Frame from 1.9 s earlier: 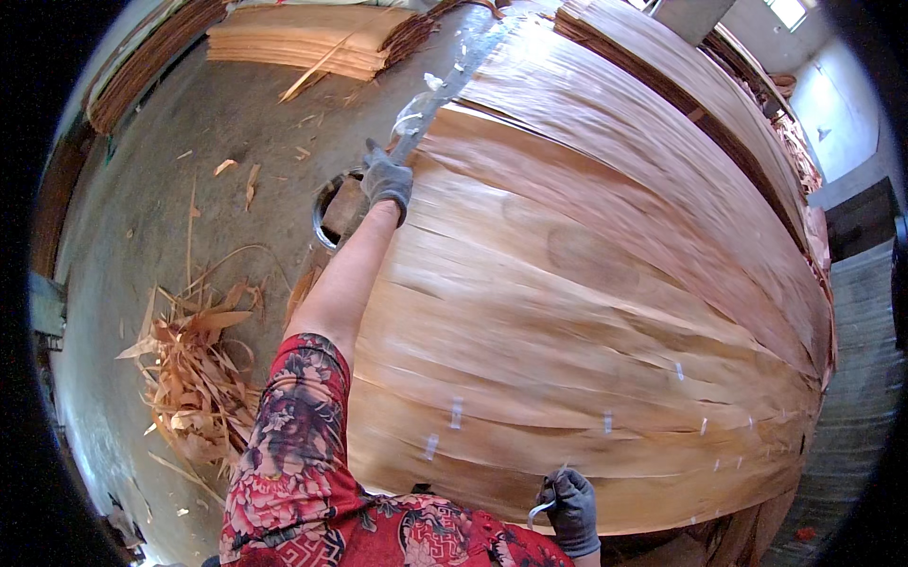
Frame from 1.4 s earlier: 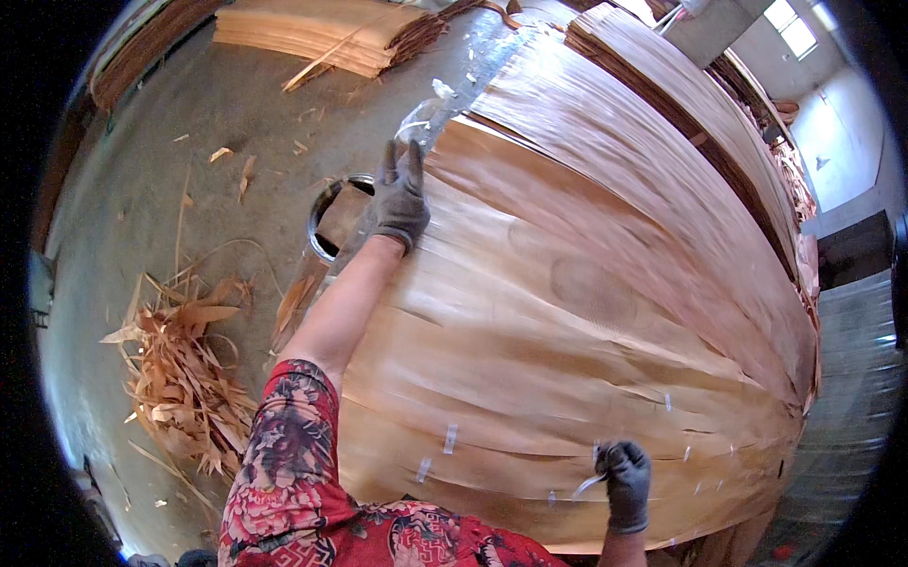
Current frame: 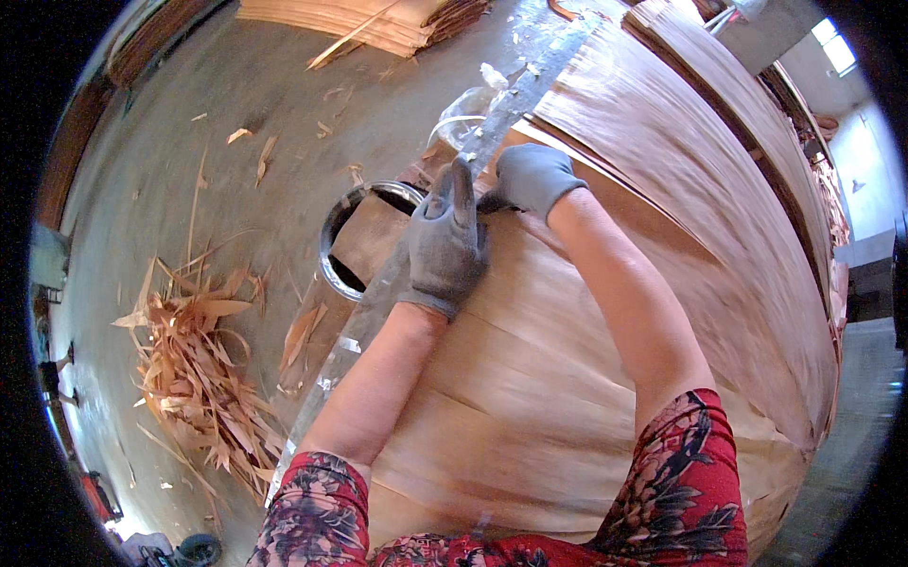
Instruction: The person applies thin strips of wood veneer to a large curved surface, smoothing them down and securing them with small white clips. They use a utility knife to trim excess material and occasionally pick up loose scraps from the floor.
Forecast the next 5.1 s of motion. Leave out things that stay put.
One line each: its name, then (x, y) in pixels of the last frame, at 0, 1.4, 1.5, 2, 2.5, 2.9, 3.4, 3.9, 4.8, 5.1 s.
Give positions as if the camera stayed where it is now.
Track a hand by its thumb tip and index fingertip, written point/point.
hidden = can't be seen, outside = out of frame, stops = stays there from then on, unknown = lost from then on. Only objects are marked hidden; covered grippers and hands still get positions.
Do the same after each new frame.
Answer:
white paper tape strip: hidden (657, 315) (657, 317) (640, 461) outside outside outside (686, 557) (746, 397) (724, 379)
left hand: (478, 222)/(452, 160) (629, 344)/(663, 310) (641, 344)/(680, 323) (636, 345)/(659, 323) (623, 290)/(643, 275) (617, 519)/(652, 497) (611, 528)/(639, 509) (695, 496)/(732, 482) (751, 423)/(755, 401) (755, 428)/(764, 398)
right hand: (488, 189)/(516, 181) (668, 324)/(665, 335) (667, 323)/(668, 334) (647, 373)/(644, 382) outside outside outside outside (756, 408)/(751, 405) (736, 389)/(737, 379)

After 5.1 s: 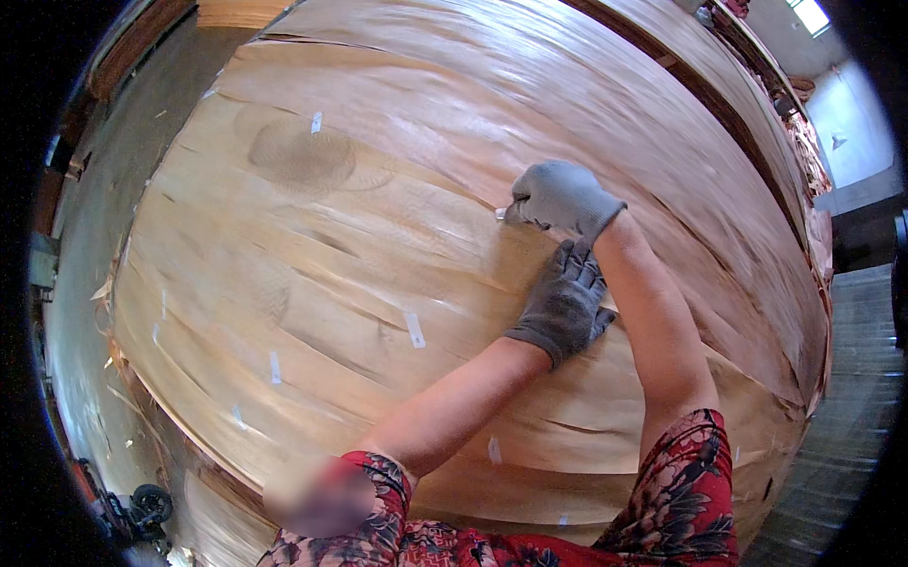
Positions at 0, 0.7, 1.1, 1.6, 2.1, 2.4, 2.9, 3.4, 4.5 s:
white paper tape strip: (501, 214) (520, 202) stops
white paper tape strip: hidden hidden hidden outside outside outside outside outside (666, 558)
left hand: (613, 312)/(611, 251) (612, 308)/(610, 246) (564, 281)/(580, 244) (517, 561)/(577, 552) (490, 533)/(547, 537) (488, 529)/(545, 534) (568, 556)/(590, 512) outside/(636, 513) (658, 541)/(703, 516)
right hand: (511, 220)/(525, 212) (537, 224)/(566, 214) (658, 501)/(656, 499) outside outside outside outside outside/(626, 566) (659, 553)/(657, 550)

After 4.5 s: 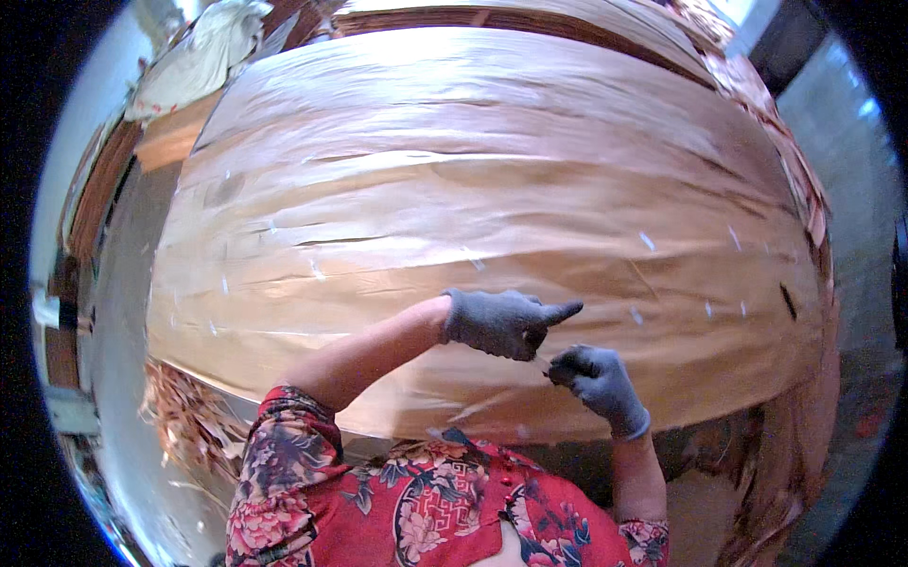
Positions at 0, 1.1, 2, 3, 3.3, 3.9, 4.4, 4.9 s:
white paper tape strip: (545, 364) (464, 151) (503, 204) (447, 159) (385, 153) hidden hidden (573, 162)
left hand: (535, 350)/(583, 304) (457, 174)/(456, 151) (478, 176)/(484, 165) (365, 173)/(341, 143) (371, 170)/(356, 148) (392, 159)/(336, 147) (380, 140)/(354, 119) (461, 149)/(457, 116)
right hand: (555, 372)/(554, 370) (471, 146)/(477, 166) (487, 176)/(488, 191) (458, 162)/(461, 170) (394, 150)/(403, 154) (400, 149)/(409, 143) (385, 148)/(387, 150) (572, 165)/(571, 179)

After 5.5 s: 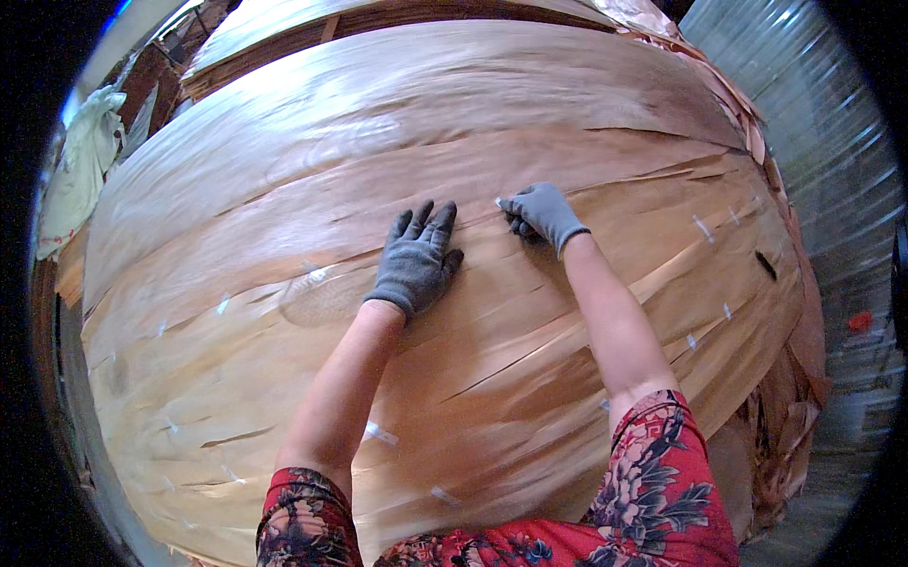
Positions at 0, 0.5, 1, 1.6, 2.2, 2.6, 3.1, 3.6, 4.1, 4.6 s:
white paper tape strip: (501, 203) (519, 210) (590, 194) (655, 182) (648, 179) (643, 178) (634, 179) (648, 176) stops
left hand: (456, 252)/(450, 207) (504, 229)/(498, 190) (490, 230)/(487, 206) unknown
right hand: (498, 202)/(510, 216) (502, 197)/(523, 214) (490, 218)/(499, 223) (654, 177)/(647, 183) (640, 169)/(636, 153) (646, 182)/(649, 150) (634, 178)/(653, 145) (717, 344)/(721, 326) (754, 395)/(756, 386) (751, 264)/(753, 256)

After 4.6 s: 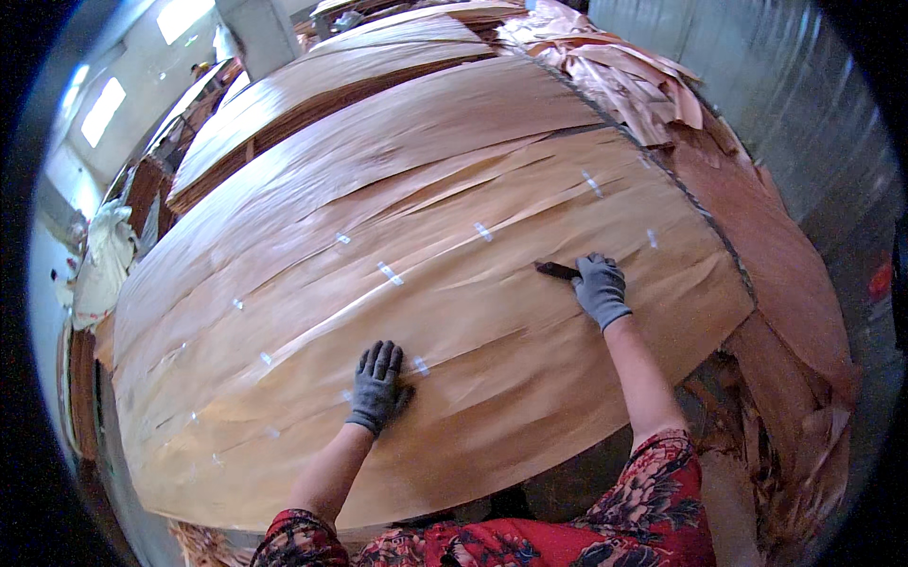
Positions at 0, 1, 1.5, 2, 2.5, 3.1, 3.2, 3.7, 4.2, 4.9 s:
black utility knife: (565, 272) (664, 535) (734, 457) (768, 366) (780, 297) (699, 181) (677, 163) (603, 179) (610, 158) (610, 158)
left hand: (409, 386)/(397, 348) (404, 338)/(383, 311) (576, 351)/(572, 312) (589, 335)/(568, 311) (663, 298)/(646, 285) (683, 304)/(665, 288) (684, 312)/(665, 298) (687, 291)/(680, 301) (681, 293)/(673, 299) (680, 135)/(659, 129)
right hand: (578, 278)/(583, 264) (654, 534)/(651, 536) (727, 457)/(722, 463) (753, 425)/(749, 431) (777, 304)/(776, 307) (700, 187)/(692, 185) (680, 168)/(668, 161) (609, 191)/(603, 191) (642, 144)/(630, 137) (708, 120)/(702, 122)

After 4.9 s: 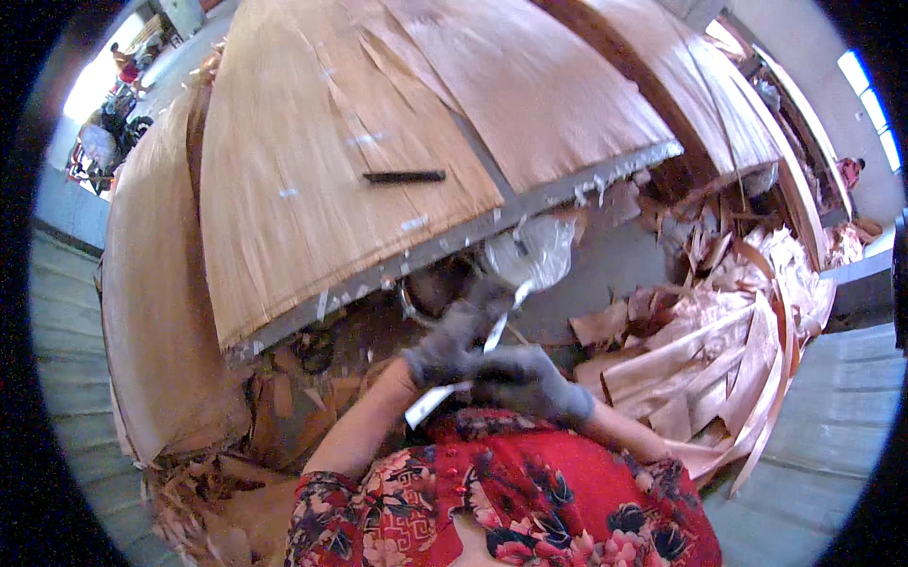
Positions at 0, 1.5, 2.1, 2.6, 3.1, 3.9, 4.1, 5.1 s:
black utility knife: (404, 177) (404, 177) (404, 177) (404, 177) (404, 177) (385, 187) (364, 182) (386, 171)
long white paper tape strip: (490, 343) (486, 264) (466, 322) (428, 330) (400, 336) hidden hidden (554, 223)
left hand: (498, 352)/(503, 303) (469, 290)/(459, 270) (454, 328)/(446, 340) (424, 310)/(417, 310) (374, 364)/(372, 370) (382, 458)/(386, 466) (376, 453)/(363, 453) (555, 220)/(550, 228)
right hand: (480, 393)/(473, 374) (503, 290)/(491, 253) (485, 308)/(471, 296) (449, 323)/(435, 300) (446, 310)/(439, 289) (405, 198)/(406, 191) (380, 188)/(378, 188) (564, 223)/(548, 229)

